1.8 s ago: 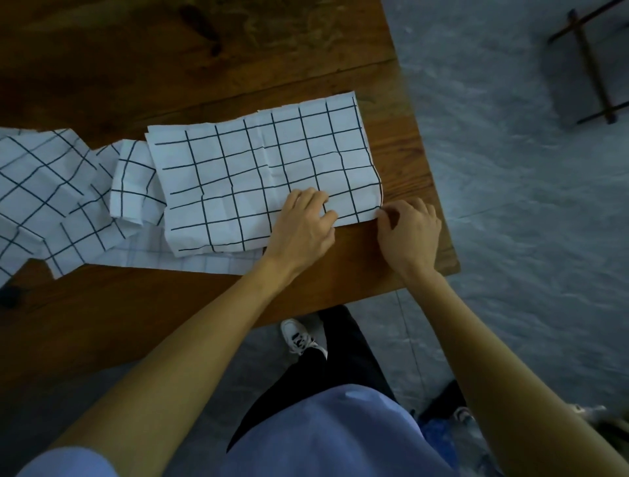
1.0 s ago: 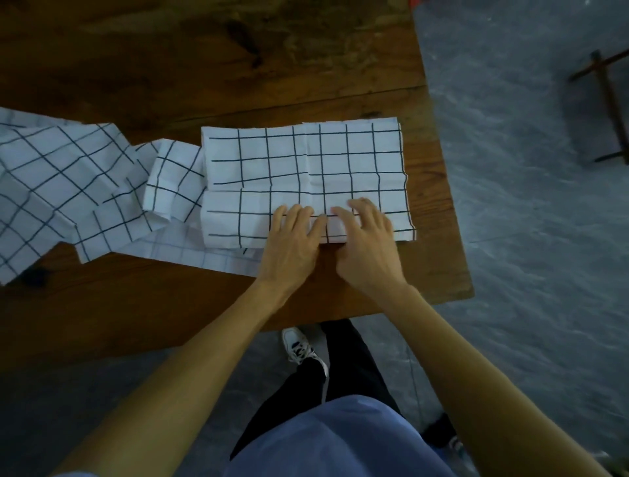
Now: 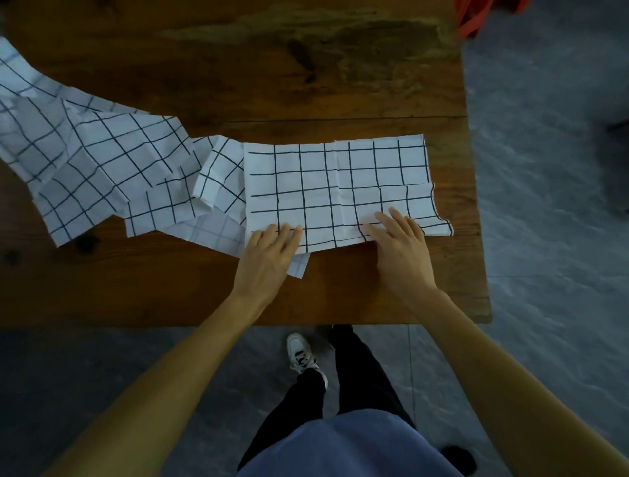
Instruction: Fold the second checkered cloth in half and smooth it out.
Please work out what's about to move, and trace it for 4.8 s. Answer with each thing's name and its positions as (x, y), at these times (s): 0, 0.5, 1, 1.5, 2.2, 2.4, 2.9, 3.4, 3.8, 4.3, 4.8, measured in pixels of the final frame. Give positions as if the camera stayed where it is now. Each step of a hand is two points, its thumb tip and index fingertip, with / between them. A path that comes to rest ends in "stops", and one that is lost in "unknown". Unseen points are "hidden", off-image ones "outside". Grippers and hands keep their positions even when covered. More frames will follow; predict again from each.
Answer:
left hand: (274, 262)/(292, 227) (263, 264)/(269, 226) (327, 239)/(317, 203) (330, 236)/(310, 204) (332, 235)/(307, 201) (331, 236)/(307, 201) (315, 236)/(289, 203) (312, 237)/(286, 205) (315, 237)/(287, 200) (319, 235)/(300, 201) (341, 254)/(334, 247)
right hand: (386, 245)/(370, 226) (393, 247)/(378, 230) (382, 257)/(367, 232) (359, 229)/(366, 199) (353, 222)/(365, 189) (353, 221)/(365, 188) (386, 212)/(399, 184) (351, 220)/(358, 190) (377, 221)/(387, 188) (385, 218)/(393, 189) (381, 228)/(380, 213)

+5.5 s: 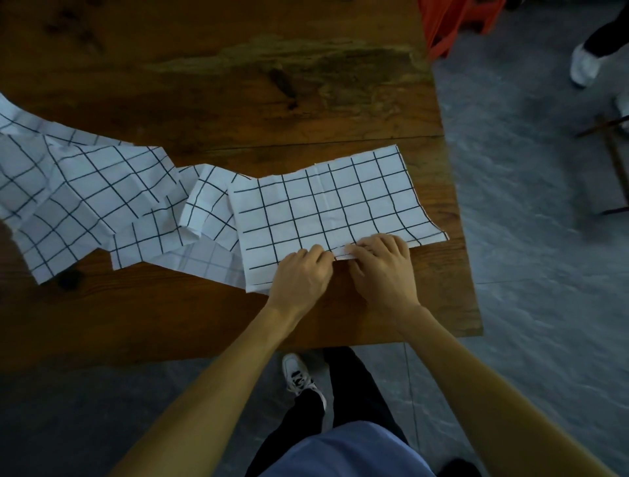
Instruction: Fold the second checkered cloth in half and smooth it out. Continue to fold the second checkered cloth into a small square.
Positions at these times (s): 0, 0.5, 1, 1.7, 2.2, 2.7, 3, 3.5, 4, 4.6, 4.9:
white checkered cloth: (329, 213) (358, 233) (406, 254) (370, 222) (398, 216) (387, 251) (384, 238) (395, 225) (398, 192) (361, 190) (357, 194)
left hand: (326, 259)/(326, 260) (322, 221)/(328, 232) (349, 228)/(344, 248) (295, 206)/(290, 177) (378, 178)/(373, 179) (406, 188)/(405, 182) (386, 170)/(388, 169) (344, 189)/(355, 181) (335, 192)/(315, 155) (306, 140)/(305, 135) (298, 122)/(302, 112)
right hand: (356, 257)/(352, 248) (398, 230)/(377, 211) (450, 217)/(450, 202) (451, 199)/(435, 179) (426, 169)/(386, 157) (416, 154)/(406, 170) (414, 160)/(407, 169) (451, 115)/(482, 165) (417, 100)/(404, 127) (417, 169)/(446, 198) (464, 145)/(450, 151)

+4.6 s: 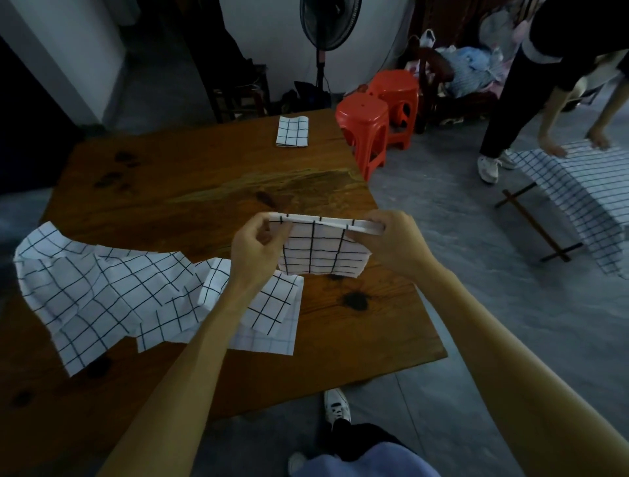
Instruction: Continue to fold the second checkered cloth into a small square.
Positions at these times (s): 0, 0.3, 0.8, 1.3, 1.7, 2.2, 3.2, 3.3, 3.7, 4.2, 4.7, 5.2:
white checkered cloth: (322, 246) (321, 248) (330, 247) (327, 244) (325, 251) (337, 251) (354, 246) (350, 249) (334, 258) (342, 252) (342, 250) (342, 264)
left hand: (289, 224)/(288, 222) (284, 216)/(286, 211) (291, 212)/(292, 211) (291, 211)/(290, 210) (318, 215)/(317, 212) (312, 241)/(314, 232) (339, 224)/(330, 202) (336, 219)/(335, 211) (317, 233)/(318, 233) (316, 231)/(316, 224) (322, 246)/(311, 243) (305, 249)/(307, 245)
right hand: (350, 231)/(367, 243) (366, 216)/(362, 220) (380, 211)/(374, 208) (380, 209)/(372, 212) (329, 217)/(324, 204) (355, 192)/(345, 193) (362, 206)/(352, 211) (355, 208)/(348, 210) (363, 225)/(362, 231) (347, 221)/(354, 223) (345, 218)/(350, 219) (348, 242)/(346, 241)

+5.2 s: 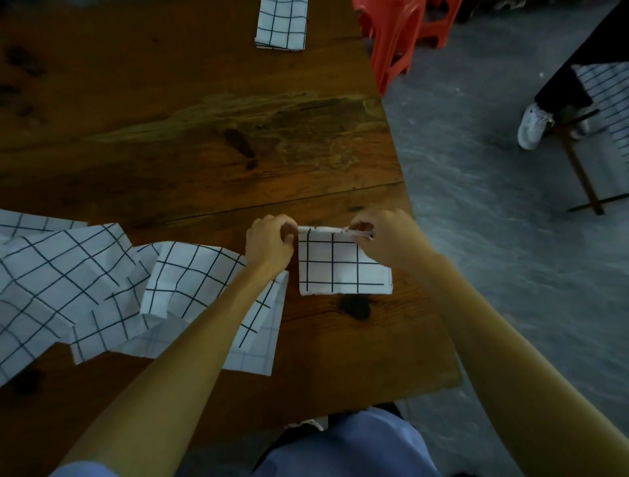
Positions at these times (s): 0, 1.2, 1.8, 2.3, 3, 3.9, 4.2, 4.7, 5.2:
white checkered cloth: (342, 262) (349, 268) (322, 237) (276, 267) (244, 307) (266, 328) (255, 311) (209, 309) (236, 322)
left hand: (291, 233)/(295, 226) (310, 246)/(312, 232) (295, 224)/(294, 227) (242, 239)/(238, 226) (170, 254)/(174, 240) (211, 227)/(216, 238) (198, 214)/(202, 224) (186, 231)/(191, 228) (196, 221)/(204, 226)
right hand: (352, 234)/(350, 230) (336, 264)/(342, 233) (340, 215)/(334, 220) (315, 215)/(299, 230) (299, 224)/(286, 251) (265, 264)/(312, 297) (283, 267)/(319, 297) (325, 284)/(338, 302) (274, 277)/(305, 308)

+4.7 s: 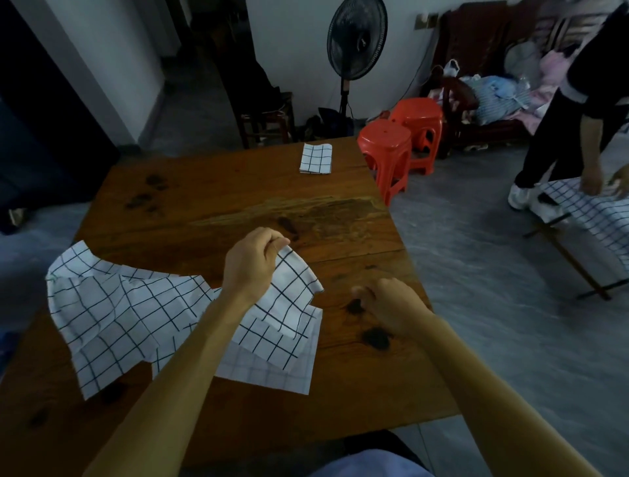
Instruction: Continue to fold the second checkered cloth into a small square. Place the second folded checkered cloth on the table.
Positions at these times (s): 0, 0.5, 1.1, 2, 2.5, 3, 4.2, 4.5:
white checkered cloth: (287, 287) (303, 292) (293, 287) (298, 282) (323, 274) (285, 306) (623, 352) outside
left hand: (283, 238)/(283, 241) (292, 229)/(294, 234) (284, 233)/(285, 234) (294, 232)/(295, 236) (318, 256)/(306, 222) (251, 297)/(252, 291) (598, 337)/(589, 323) outside
right hand: (353, 289)/(362, 304) (325, 269)/(343, 290) (369, 327)/(376, 340) (365, 320)/(368, 324) (338, 260)/(336, 271) (312, 291)/(304, 293) outside outside

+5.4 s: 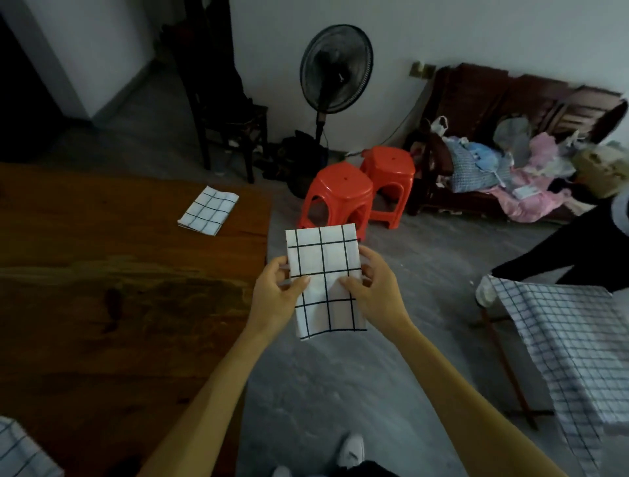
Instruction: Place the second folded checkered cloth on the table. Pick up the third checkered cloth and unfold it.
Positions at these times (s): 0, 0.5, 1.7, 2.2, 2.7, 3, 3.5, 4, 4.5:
white checkered cloth: (325, 280) (322, 189) (218, 98) (163, 98) (141, 151) (134, 188) stops
left hand: (310, 275)/(299, 256) (312, 184)/(301, 174) (207, 97)/(199, 94) (160, 104)/(150, 105) (146, 159)/(141, 170) (141, 194)/(140, 211) (139, 171)/(139, 182) (209, 101)/(218, 130) (350, 133)/(360, 164)
right hand: (342, 276)/(353, 245) (334, 182)/(339, 161) (223, 92)/(217, 84) (159, 95)/(143, 91) (132, 146)/(114, 150) (121, 184)/(102, 191) (106, 161)/(94, 171) (179, 108)/(176, 123) (321, 145)/(318, 163)

